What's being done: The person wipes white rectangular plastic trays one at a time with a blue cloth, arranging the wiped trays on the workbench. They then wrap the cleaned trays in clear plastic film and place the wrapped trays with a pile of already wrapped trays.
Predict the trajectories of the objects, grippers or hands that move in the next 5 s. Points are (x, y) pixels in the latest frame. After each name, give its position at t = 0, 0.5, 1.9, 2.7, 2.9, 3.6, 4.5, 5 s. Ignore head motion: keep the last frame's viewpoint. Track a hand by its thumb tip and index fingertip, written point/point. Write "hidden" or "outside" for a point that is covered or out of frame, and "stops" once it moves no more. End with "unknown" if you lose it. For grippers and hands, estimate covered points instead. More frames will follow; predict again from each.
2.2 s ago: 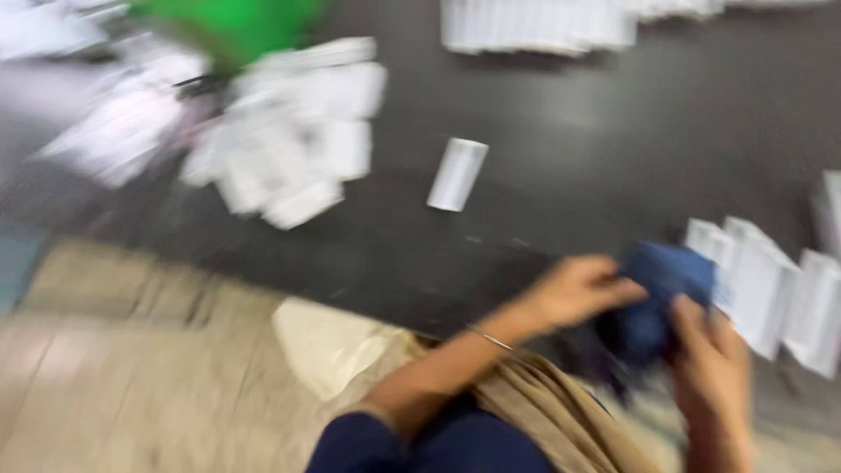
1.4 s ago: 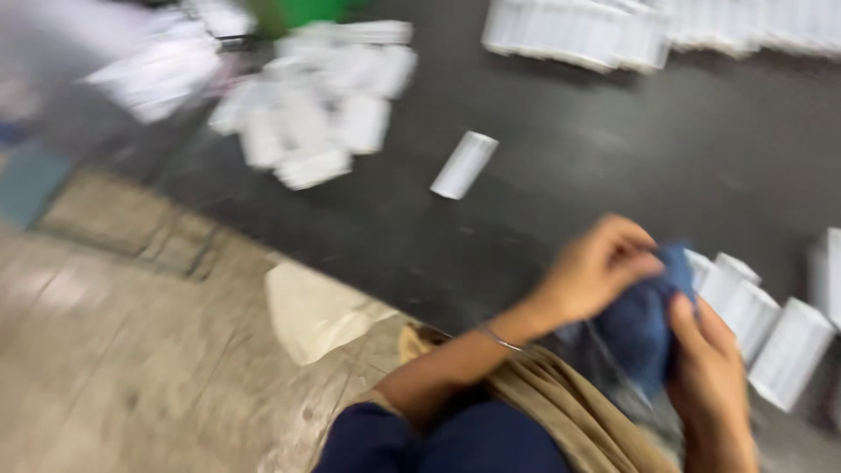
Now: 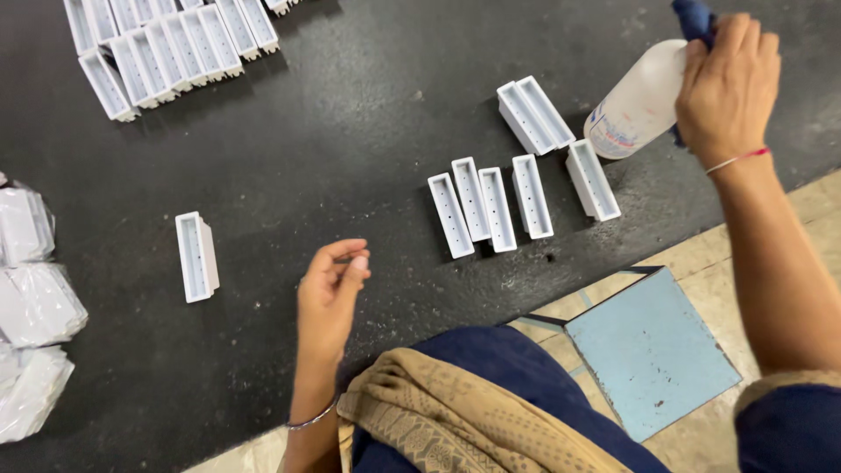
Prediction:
blue cloth: (694, 26) (699, 112) (681, 134) (385, 236) (388, 236) (419, 276) (472, 251) (406, 266)
white plastic bottle: (640, 101) (640, 97) (653, 135) stops
white rectangular plastic tray: (449, 215) (449, 215) (427, 223) (382, 262) (389, 270) (399, 258) (383, 248) (381, 246)
left hand: (363, 262)/(361, 245) (359, 270)/(361, 257) (422, 228)/(413, 225) (377, 257)/(363, 230) (384, 263)/(371, 237) (394, 258)/(382, 229) (350, 254)/(327, 220) (388, 257)/(349, 226)
right hand: (700, 60)/(716, 39) (703, 40)/(715, 40) (670, 73)/(640, 75) (387, 230)/(378, 210) (399, 250)/(386, 226) (425, 275)/(413, 261) (466, 227)/(461, 214) (412, 260)/(399, 247)

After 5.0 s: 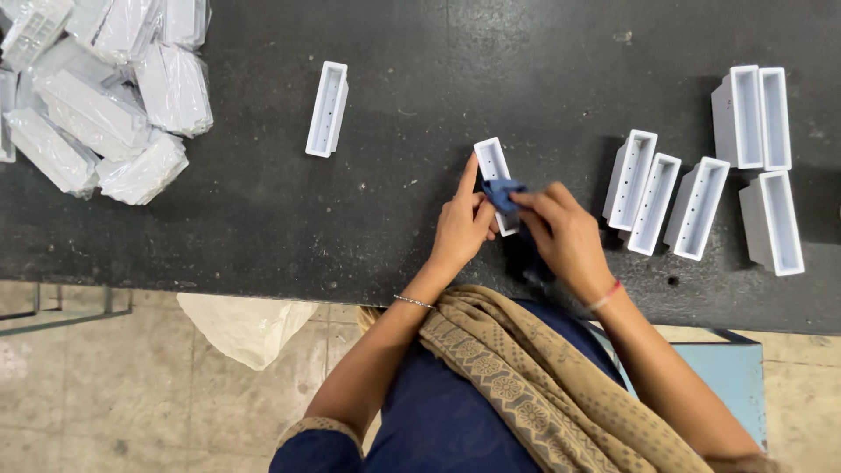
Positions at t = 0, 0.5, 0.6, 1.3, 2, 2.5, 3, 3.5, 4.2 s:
blue cloth: (513, 217) (517, 197) (530, 242) (679, 266) (540, 184) (498, 270) (496, 262) (440, 233) (460, 277)
white rectangular plastic tray: (497, 185) (498, 183) (499, 184) (452, 88) stops
white rectangular plastic tray: (631, 179) (631, 179) (631, 179) (631, 179) (496, 188) (494, 191) (425, 208) (424, 197) (430, 156)
left hand: (493, 199)/(469, 149) (493, 191)/(470, 147) (493, 191)/(470, 147) (559, 146)/(539, 135) (489, 192)/(478, 201) (490, 196)/(477, 202) (424, 185)/(428, 160) (430, 197)/(418, 155) (426, 150)/(413, 113)
right hand: (521, 215)/(516, 195) (520, 196)/(516, 178) (536, 238)/(527, 218) (700, 245)/(708, 228) (542, 168)/(543, 147) (518, 268)/(511, 249) (504, 241)/(508, 219) (444, 228)/(440, 210) (463, 266)/(462, 246)

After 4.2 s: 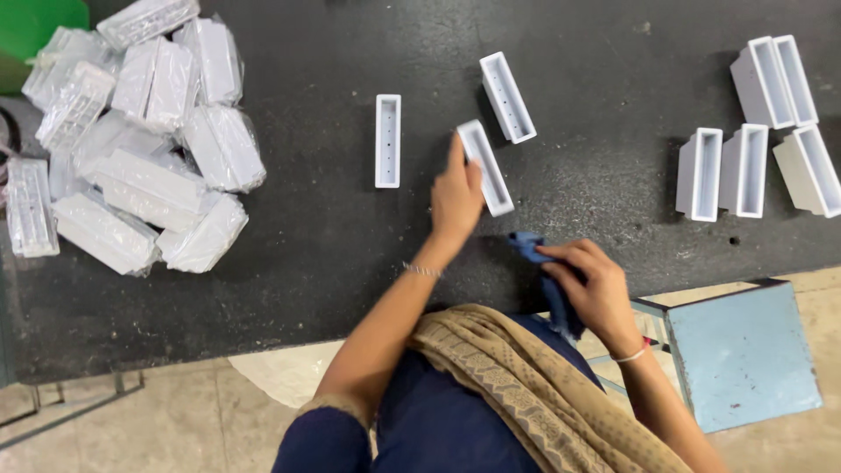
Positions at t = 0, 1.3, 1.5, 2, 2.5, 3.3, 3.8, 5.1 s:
blue cloth: (548, 276) (607, 257) (564, 193) (527, 285) (583, 321) (543, 276) (556, 206) (599, 283)
white rectangular plastic tray: (485, 167) (487, 114) stops
white rectangular plastic tray: (703, 173) (536, 211) (536, 213) (542, 217) (551, 222) (541, 232) (537, 226) (456, 150)
left hand: (476, 162)/(458, 129) (521, 256)/(519, 245) (518, 256)/(517, 246) (515, 256)/(508, 228) (520, 244)/(526, 206) (529, 229)/(522, 189) (527, 220)/(526, 185) (480, 189)/(457, 191)
right hand: (548, 265)/(543, 247) (615, 237)/(619, 218) (570, 191)/(571, 171) (539, 288)/(532, 269) (594, 299)/(600, 282) (555, 284)/(554, 263) (557, 197)/(561, 183) (599, 272)/(599, 252)

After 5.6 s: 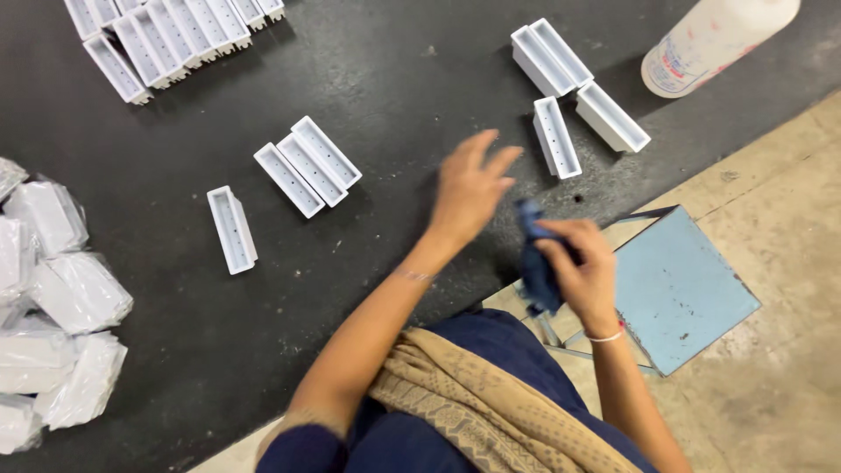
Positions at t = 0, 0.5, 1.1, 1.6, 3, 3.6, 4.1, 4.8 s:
blue cloth: (539, 260) (571, 256) (439, 229) (460, 275) (453, 252) (442, 236) (547, 234) (539, 210)
white rectangular plastic tray: (557, 137) (488, 180) (425, 220) (429, 215) (418, 221) (417, 220) (422, 223) (415, 236)
left hand: (508, 183)/(509, 150) (483, 225)/(479, 211) (437, 265)/(433, 257) (430, 266)/(436, 251) (425, 226)/(419, 234) (426, 223)/(420, 231) (414, 235)/(405, 235) (438, 277)/(422, 277)
right hand: (543, 244)/(545, 227) (582, 232)/(586, 218) (439, 219)/(435, 204) (458, 267)/(453, 251) (453, 244)/(445, 230) (437, 221)/(427, 207) (550, 215)/(547, 202) (547, 190)/(548, 181)

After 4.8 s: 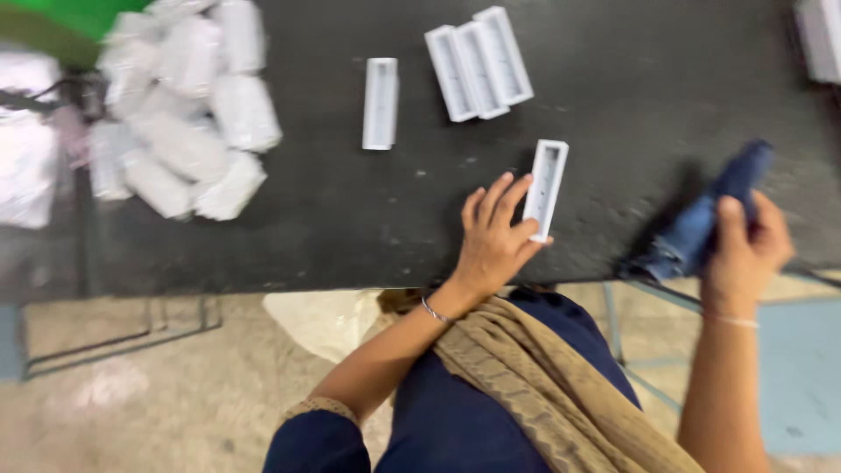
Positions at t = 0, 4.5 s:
blue cloth: (699, 221) (682, 238)
white rectangular plastic tray: (544, 189) (432, 79)
left hand: (546, 242)/(530, 234) (404, 140)/(373, 105)
right hand: (726, 202)/(734, 192) (717, 201)/(708, 197)

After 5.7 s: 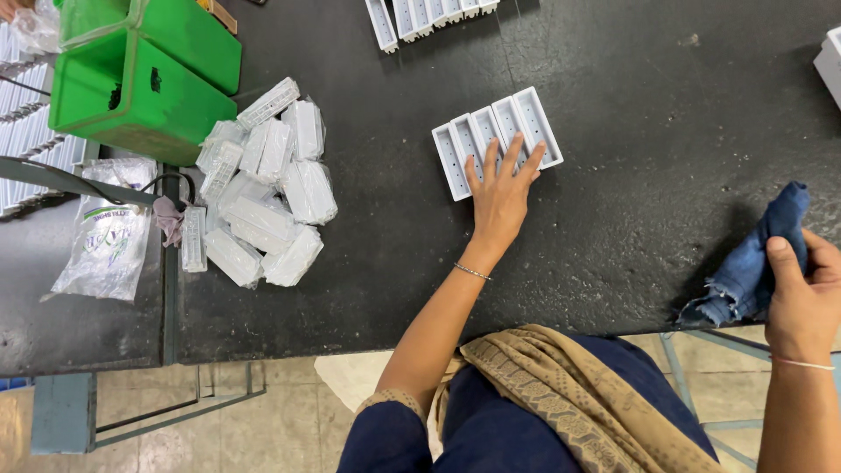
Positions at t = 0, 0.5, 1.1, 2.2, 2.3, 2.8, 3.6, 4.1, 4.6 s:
blue cloth: (752, 263) (716, 236) (552, 162) (584, 172) (608, 158) (650, 49) outside (696, 95) (748, 295)
white rectangular plastic tray: (537, 127) (540, 125) (539, 120) (583, 105) (610, 87) outside outside stops
white rectangular plastic tray: (515, 134) (518, 134) (516, 134) (558, 115) (582, 95) outside outside outside outside
white rectangular plastic tray: (491, 145) (493, 143) (495, 142) (535, 125) (559, 104) outside outside outside outside
white rectangular plastic tray: (470, 152) (472, 149) (473, 149) (513, 127) (538, 109) outside outside outside outside
white rectangular plastic tray: (451, 162) (451, 157) (448, 159) (491, 127) (516, 106) outside outside outside outside
left hand: (533, 173)/(543, 144) (526, 184)/(509, 147) (515, 187)/(506, 163) (532, 175)/(544, 157) (555, 155)/(567, 138) (602, 44)/(611, 27) outside (593, 13)/(587, 10) (601, 11)/outside
right hand: (774, 247)/(784, 236) (740, 209)/(753, 199) (549, 170)/(528, 154) (581, 154)/(573, 147) (602, 136)/(596, 128) (643, 24)/(640, 14) outside (692, 75)/(698, 51) (769, 268)/(775, 262)

